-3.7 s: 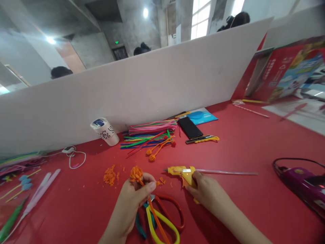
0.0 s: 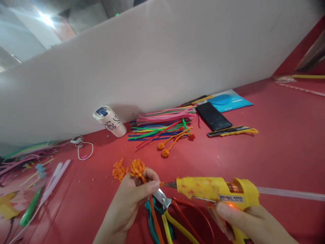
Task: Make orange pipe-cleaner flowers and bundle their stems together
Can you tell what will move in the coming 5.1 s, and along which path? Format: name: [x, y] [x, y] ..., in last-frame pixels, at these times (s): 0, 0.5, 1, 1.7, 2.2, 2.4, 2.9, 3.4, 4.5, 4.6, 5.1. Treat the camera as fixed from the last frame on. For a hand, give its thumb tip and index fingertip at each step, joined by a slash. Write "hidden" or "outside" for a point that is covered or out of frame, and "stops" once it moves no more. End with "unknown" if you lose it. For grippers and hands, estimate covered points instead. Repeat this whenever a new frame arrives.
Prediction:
yellow hot glue gun: hidden [216, 166] [207, 165] [222, 180] stops
orange pipe-cleaner flower: [138, 169] [138, 168] [149, 179] [151, 191] [155, 194] [163, 199] [177, 210] [177, 209] [178, 208] [178, 208] [180, 212]
small orange pipe-cleaner petal: [162, 184] [161, 181] [174, 197] [187, 211] [201, 216] [208, 215] [205, 234] [203, 242] [198, 236] [198, 235] [192, 226]
left hand: [160, 182]/[156, 184] [160, 178]/[156, 184] [172, 194]/[168, 201] [181, 209]/[177, 205] [188, 216]/[184, 210] [181, 207]/[186, 205] [174, 208]/[186, 212] [163, 205]/[180, 190] [163, 203]/[178, 189] [162, 203]/[178, 189] [161, 203]/[178, 192]

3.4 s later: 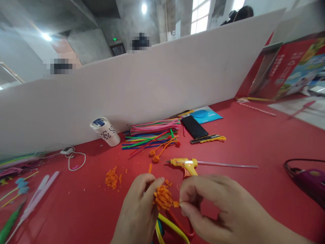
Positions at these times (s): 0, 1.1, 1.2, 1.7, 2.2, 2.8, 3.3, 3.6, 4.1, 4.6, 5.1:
orange pipe-cleaner flower: [163, 197] [164, 196] [164, 196] [164, 194] [163, 205] [160, 205] [162, 206] [161, 206] [162, 206] stops
small orange pipe-cleaner petal: [176, 204] [174, 202] [174, 202] [171, 199] hidden hidden hidden hidden hidden hidden hidden
left hand: [153, 197]/[165, 182] [152, 194]/[163, 181] [151, 194]/[164, 181] [151, 193]/[164, 183] [171, 213]/outside [168, 215]/[162, 242] [166, 215]/[161, 240] [166, 216]/[160, 242] [165, 215]/[159, 239] [165, 215]/[159, 241] [164, 217]/[162, 239]
right hand: [189, 202]/[192, 217] [194, 197]/[187, 213] [193, 197]/[187, 214] [181, 198]/[181, 214] [174, 189]/[170, 194] [171, 189]/[170, 197] [172, 188]/[170, 196] [174, 188]/[171, 197] [174, 191]/[173, 205] [176, 193]/[174, 202] [183, 195]/[180, 204]

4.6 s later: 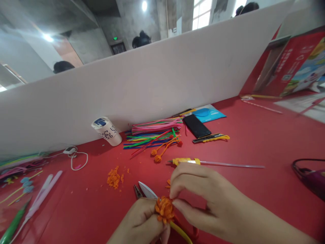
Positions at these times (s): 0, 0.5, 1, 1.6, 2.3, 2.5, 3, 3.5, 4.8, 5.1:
orange pipe-cleaner flower: [165, 209] [167, 209] [161, 206] [170, 197] [174, 206] [173, 206] [166, 193] [162, 194] [136, 191] [127, 186]
left hand: [168, 217]/[162, 243] [167, 220]/[165, 242] [166, 221]/[165, 242] [175, 208]/[175, 208] [171, 215]/[175, 218] [172, 214]/[175, 217] [174, 201]/[170, 197] [160, 197]/[159, 199] [137, 197]/[138, 203] [127, 196]/[131, 195]
right hand: [179, 195]/[177, 205] [186, 198]/[183, 207] [180, 197]/[169, 189] [179, 209]/[171, 191] [192, 193]/[188, 200] [193, 192]/[188, 199] [174, 212]/[169, 213] [187, 198]/[190, 204] [187, 226]/[167, 213] [158, 230]/[155, 231]

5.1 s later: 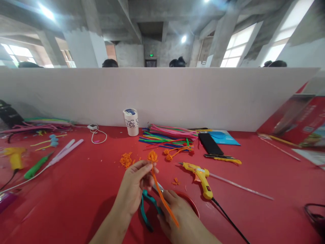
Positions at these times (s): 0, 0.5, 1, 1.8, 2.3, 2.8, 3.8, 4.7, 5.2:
yellow hot glue gun: [199, 174] [199, 174] [196, 170] [203, 169] [234, 170] [238, 204] [240, 203] [235, 201] hidden
orange pipe-cleaner flower: [153, 158] [149, 157] [157, 164] [170, 180] [178, 162] [178, 161] [201, 201] [194, 194] [197, 191]
left hand: [152, 164]/[153, 166] [150, 163]/[147, 168] [157, 172]/[155, 174] [172, 181]/[170, 183] [183, 171]/[185, 177] [181, 169]/[175, 176] [194, 197]/[201, 195] [190, 193]/[195, 191] [192, 197]/[193, 199]
right hand: [160, 211]/[157, 211] [139, 217]/[141, 196] [192, 178]/[195, 180] [204, 172]/[204, 176] [225, 179]/[217, 183] [213, 204]/[211, 194] [209, 198]/[221, 196] [206, 200]/[211, 194] unknown

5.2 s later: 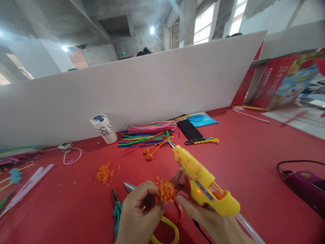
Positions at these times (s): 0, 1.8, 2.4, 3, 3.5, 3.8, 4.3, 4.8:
yellow hot glue gun: hidden [198, 176] [193, 172] [194, 161] [183, 163] [183, 165] stops
orange pipe-cleaner flower: [167, 192] [158, 177] [166, 183] [157, 184] [145, 163] [136, 169] [141, 185] [131, 198]
left hand: [162, 200]/[162, 203] [159, 185]/[153, 192] [160, 192]/[160, 196] [153, 185]/[156, 183] [148, 172]/[145, 172] [140, 178]/[137, 178] [148, 199]/[142, 204] [136, 218]/[128, 230]

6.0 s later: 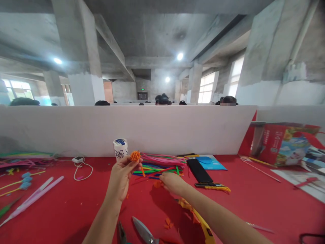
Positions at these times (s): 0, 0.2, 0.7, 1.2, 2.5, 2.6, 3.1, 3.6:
orange pipe-cleaner flower: [136, 157] [137, 158] [161, 175] [163, 177] [156, 178] [161, 180] [156, 169] [163, 170]
pair of orange pipe-cleaner flowers: [158, 184] [158, 181] [183, 166] [189, 173] [175, 181] [176, 180] [183, 179] [178, 183]
left hand: [140, 158]/[139, 156] [141, 160]/[140, 158] [164, 178]/[161, 178] [170, 182]/[166, 180] [157, 180]/[156, 175] [159, 180]/[159, 178] [164, 176]/[158, 176] [166, 181]/[162, 178]
right hand: [162, 186]/[160, 179] [160, 183]/[158, 177] [179, 169]/[177, 171] [175, 184]/[184, 186] [171, 185]/[169, 187] [172, 184]/[169, 186] [171, 188]/[175, 190] [168, 190]/[169, 190]

